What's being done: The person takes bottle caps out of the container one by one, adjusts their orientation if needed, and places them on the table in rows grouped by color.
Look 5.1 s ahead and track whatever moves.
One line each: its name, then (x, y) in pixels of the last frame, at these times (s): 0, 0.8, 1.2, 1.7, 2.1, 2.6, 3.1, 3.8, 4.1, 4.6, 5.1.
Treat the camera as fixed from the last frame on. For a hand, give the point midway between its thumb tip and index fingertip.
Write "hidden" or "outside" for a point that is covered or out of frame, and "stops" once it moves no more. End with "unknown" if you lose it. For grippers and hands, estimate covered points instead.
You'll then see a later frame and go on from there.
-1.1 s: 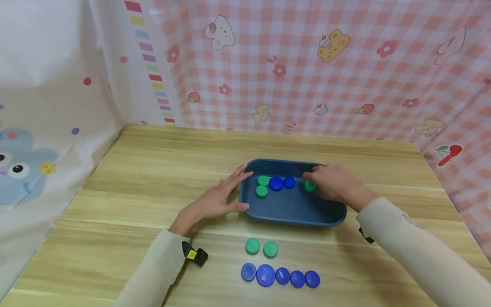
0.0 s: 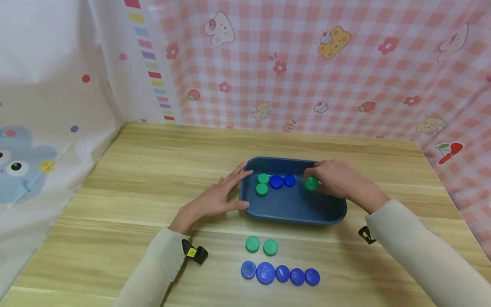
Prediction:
green bottle cap: (311, 183) (311, 209) (305, 227) (297, 245) (289, 251) stops
right hand: (306, 185) (307, 210) (300, 226) (292, 244) (285, 249) (286, 247) (285, 247) (283, 238) (281, 219) (279, 195) (272, 190)

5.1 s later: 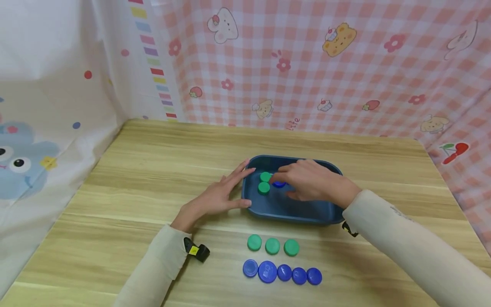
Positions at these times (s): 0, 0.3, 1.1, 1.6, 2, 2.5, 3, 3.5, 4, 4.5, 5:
green bottle cap: (264, 188) (264, 188) (264, 188) (264, 188) (267, 191) (269, 193) (272, 191) (290, 198) (305, 213) (318, 229) (317, 246)
right hand: (274, 189) (271, 190) (267, 187) (264, 188) (264, 192) (265, 194) (268, 192) (285, 197) (300, 208) (313, 228) (311, 244)

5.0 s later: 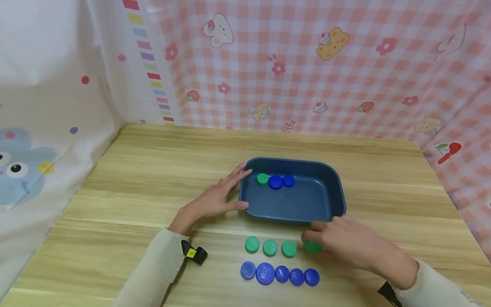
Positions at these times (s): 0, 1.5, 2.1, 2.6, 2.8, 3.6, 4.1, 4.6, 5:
right hand: (308, 244) (300, 248) (300, 248) (304, 240) (305, 231) (289, 196) (284, 184) (275, 184) (273, 185)

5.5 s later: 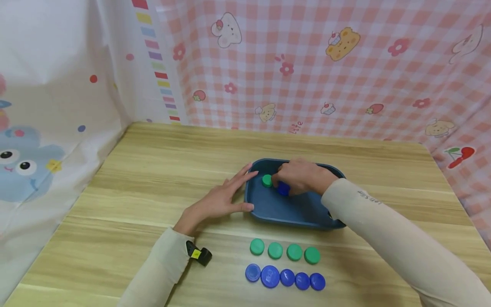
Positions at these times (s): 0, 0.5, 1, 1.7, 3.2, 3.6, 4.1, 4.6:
large blue bottle cap: (283, 188) (284, 189) (293, 189) (317, 211) (338, 280) stops
right hand: (278, 190) (279, 191) (286, 191) (311, 212) (328, 278) stops

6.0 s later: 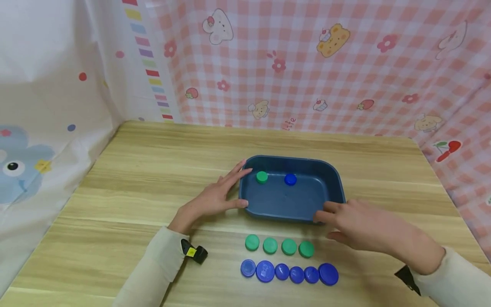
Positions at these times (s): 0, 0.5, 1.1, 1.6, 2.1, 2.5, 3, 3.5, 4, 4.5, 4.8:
small blue bottle cap: (291, 179) (291, 179) (291, 179) (290, 180) (292, 182) (294, 185) (295, 184) (313, 186) (339, 201) (349, 221) (354, 235)
right hand: (318, 228) (307, 203) (294, 188) (288, 181) (287, 184) (289, 186) (290, 185) (307, 188) (332, 204) (341, 223) (345, 236)

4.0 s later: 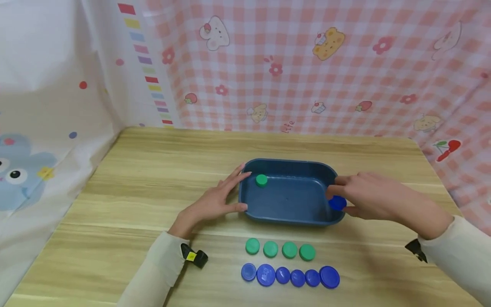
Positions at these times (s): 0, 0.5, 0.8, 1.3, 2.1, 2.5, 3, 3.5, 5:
small blue bottle cap: (338, 203) (348, 223) (352, 237) (351, 256) (348, 274) stops
right hand: (331, 206) (340, 225) (344, 238) (345, 257) (338, 272) (336, 272) (336, 272) (337, 272) (300, 203)

